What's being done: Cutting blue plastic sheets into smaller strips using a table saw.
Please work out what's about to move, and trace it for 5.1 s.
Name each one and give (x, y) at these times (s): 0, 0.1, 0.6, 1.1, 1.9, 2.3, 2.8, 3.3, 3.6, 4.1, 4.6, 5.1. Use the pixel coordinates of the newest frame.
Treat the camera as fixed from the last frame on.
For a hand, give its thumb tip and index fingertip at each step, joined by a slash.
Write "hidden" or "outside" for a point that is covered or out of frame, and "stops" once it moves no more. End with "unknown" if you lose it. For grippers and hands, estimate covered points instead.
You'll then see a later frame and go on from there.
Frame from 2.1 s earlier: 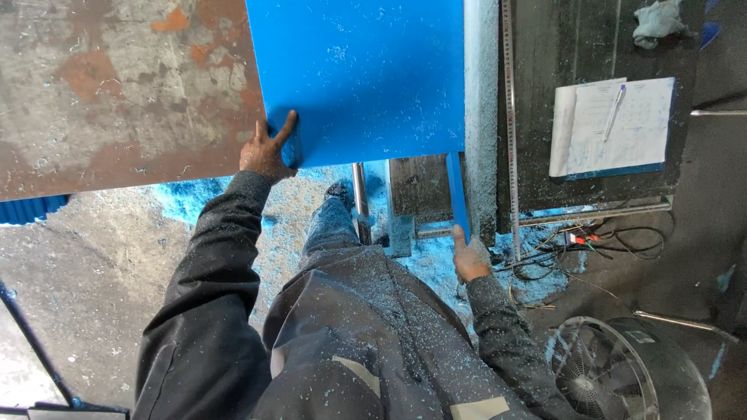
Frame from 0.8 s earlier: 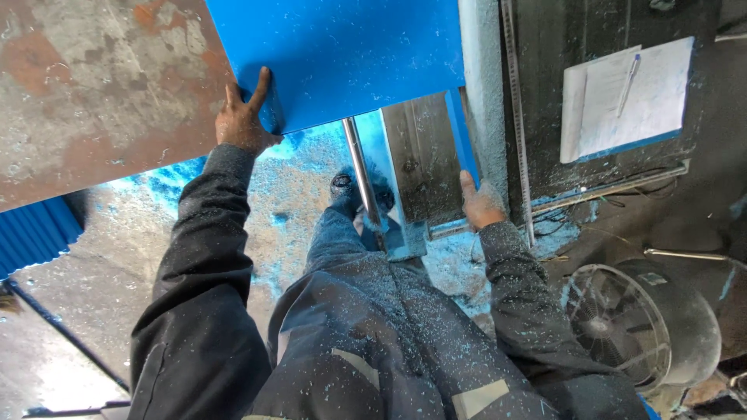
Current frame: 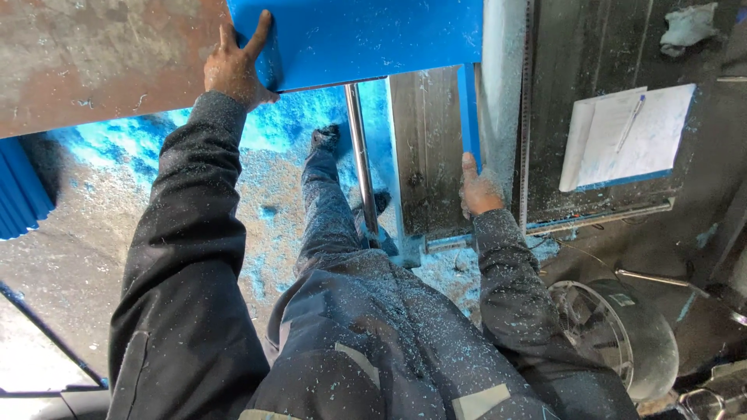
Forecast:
large blue plastic sheet: (360, 39) (362, 36) (359, 18) (355, 1) outside outside outside outside outside outside (250, 1) (265, 33)
blue plastic push stick: (469, 117) (471, 115) (466, 89) (464, 60) (396, 75) (342, 155) (359, 187) (306, 59) outside outside outside (315, 114)
rusty metal sliding saw table: (107, 58) (106, 54) (97, 17) outside outside outside outside outside outside outside outside outside
left hand: (274, 103)/(267, 17) (274, 100)/(266, 12) (261, 73)/outside (257, 42)/outside (204, 1)/outside outside outside (230, 3)/outside outside (180, 21)/outside (76, 16)/(112, 10) (110, 75)/(136, 63)
right hand: (467, 158)/(469, 177) (466, 154)/(473, 170) (463, 128)/(463, 156) (461, 100)/(458, 132) (411, 136)/(409, 156) (347, 201)/(346, 218) (355, 227)/(354, 239) (303, 128)/(320, 126) (261, 14)/outside (299, 54)/(333, 30) (296, 85)/(313, 40) (348, 159)/(368, 141)

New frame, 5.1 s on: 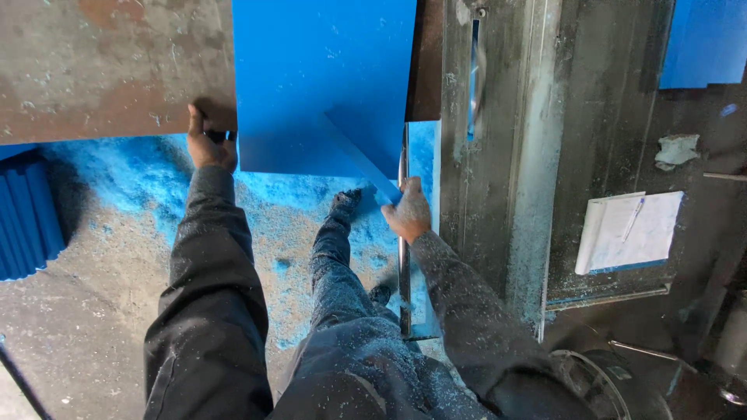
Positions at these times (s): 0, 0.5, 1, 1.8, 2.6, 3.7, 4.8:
large blue plastic sheet: (322, 86) (322, 86) (322, 86) (359, 234) (413, 243) (407, 238) (416, 264)
blue plastic push stick: (361, 159) (380, 287) (402, 357) (443, 364) (493, 389) (531, 394) (334, 354)
rusty metal sliding saw table: (128, 68) (160, 197) (187, 299) (244, 325) stops
left hand: (187, 110)/(206, 100) (230, 238)/(237, 223) (252, 320)/(259, 309) (319, 281)/(289, 261) (385, 297)/(356, 278) (385, 297)/(357, 276) (386, 311)/(359, 290)
right hand: (385, 200)/(405, 186) (387, 304)/(401, 288) (399, 362)/(409, 351) (408, 354)/(408, 352) (479, 364)/(471, 356) (493, 378)/(484, 369) (449, 373)/(455, 354)

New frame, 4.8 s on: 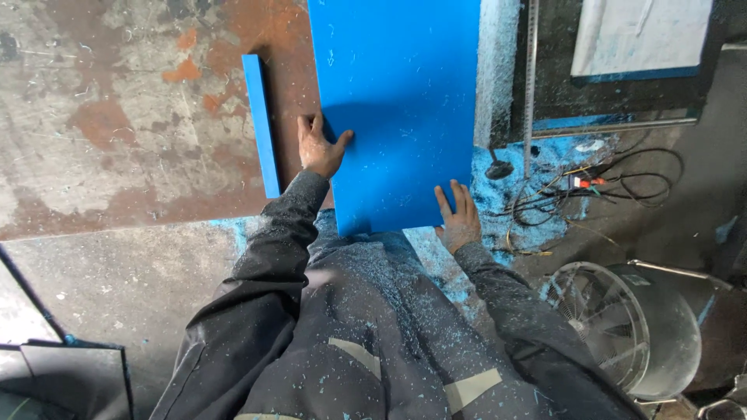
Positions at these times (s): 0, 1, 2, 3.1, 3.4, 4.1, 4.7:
large blue plastic sheet: (397, 114) (403, 106) (399, 87) (397, 66) (399, 64) (405, 64) (408, 61)
left hand: (351, 132)/(319, 107) (357, 138)/(324, 115) (352, 121)/(319, 97) (350, 81)/(318, 58) (351, 76)/(317, 54) (366, 191)/(351, 132) (358, 185)/(351, 134)
right hand: (435, 225)/(437, 187) (438, 233)/(439, 193) (435, 218)/(436, 176) (449, 173)/(440, 137) (451, 164)/(441, 131) (456, 159)/(446, 123) (449, 151)/(444, 113)

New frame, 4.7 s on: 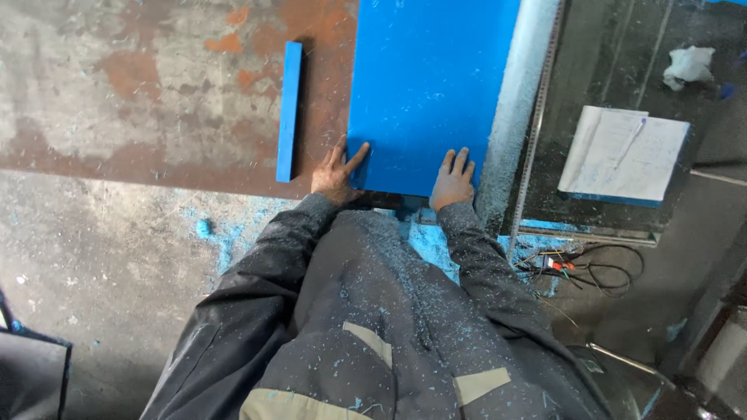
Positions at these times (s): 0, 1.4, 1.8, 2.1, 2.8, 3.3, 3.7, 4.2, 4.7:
large blue plastic sheet: (427, 96) (401, 103) (400, 100) (398, 95) (397, 73) (399, 64) (400, 47) (397, 26) (404, 5)
blue plastic push stick: (288, 111) (437, 216) (445, 192) (446, 186) (443, 176) (445, 168) (447, 145) (448, 110) (453, 75)
rusty metal sliding saw table: (175, 93) (195, 73) (188, 76) (183, 77) (174, 58) (177, 48) (181, 33) (186, 16) outside
left hand: (361, 195)/(366, 145) (351, 158)/(351, 100) (355, 147)/(352, 88) (351, 145)/(347, 84) (348, 142)/(346, 75) (351, 129)/(348, 62) (351, 111)/(347, 39) (346, 79)/(343, 4) (350, 48)/outside
right hand: (451, 180)/(453, 145) (436, 261)/(427, 272) (437, 228)/(431, 246) (439, 222)/(433, 244) (438, 213)/(433, 236) (439, 205)/(437, 232) (442, 179)/(438, 202) (441, 147)/(436, 178) (445, 116)/(441, 148)

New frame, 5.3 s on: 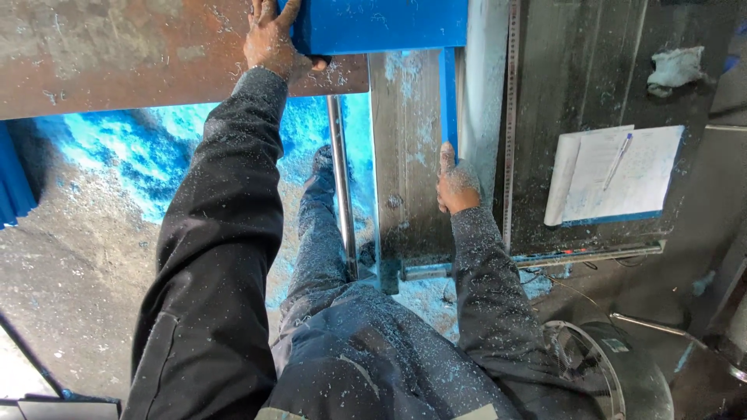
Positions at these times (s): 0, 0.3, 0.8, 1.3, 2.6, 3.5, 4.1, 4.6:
large blue plastic sheet: (378, 26) (378, 6) outside outside outside (268, 81) (278, 125) (305, 197)
blue plastic push stick: (448, 103) (456, 85) outside (431, 163) (352, 184) (339, 109) (350, 168) (370, 257)
rusty metal sliding saw table: (138, 54) (134, 29) outside outside outside (37, 33) (49, 84) (108, 207)
left hand: (323, 66)/outside (327, 44)/outside outside outside outside (157, 63)/(185, 73) (164, 115)/(198, 101) (224, 231)/(242, 220)
right hand: (446, 143)/(445, 178) (454, 126)/(449, 164) (490, 19)/(477, 68) (430, 208)/(415, 227) (341, 232)/(351, 231) (316, 170)/(336, 167) (330, 227)/(345, 220) (353, 309)/(371, 291)

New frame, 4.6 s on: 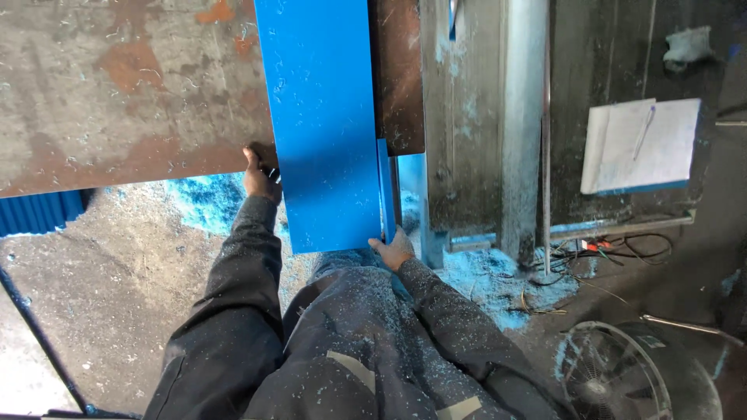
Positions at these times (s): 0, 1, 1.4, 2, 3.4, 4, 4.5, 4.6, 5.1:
large blue plastic sheet: (322, 126) (418, 184) (424, 182) (441, 171) (443, 160) stops
blue plastic push stick: (386, 191) (511, 323) (505, 324) (502, 308) (473, 278) (473, 275) (473, 273) (472, 271) (474, 279)
rusty metal sliding saw table: (134, 91) (232, 114) stops
left hand: (243, 150)/(261, 150) (387, 172)/(365, 175) (400, 173)/(382, 174) (416, 158)/(387, 139) (421, 141)/(393, 123) (418, 141)/(391, 119) (418, 134)/(391, 114) (418, 134)/(390, 113) (416, 129)/(390, 108)
right hand: (369, 243)/(388, 229) (493, 318)/(488, 312) (487, 315)/(482, 311) (493, 297)/(484, 293) (452, 271)/(450, 267) (445, 271)/(447, 275) (448, 269)/(445, 264) (451, 268)/(448, 264) (463, 278)/(454, 274)

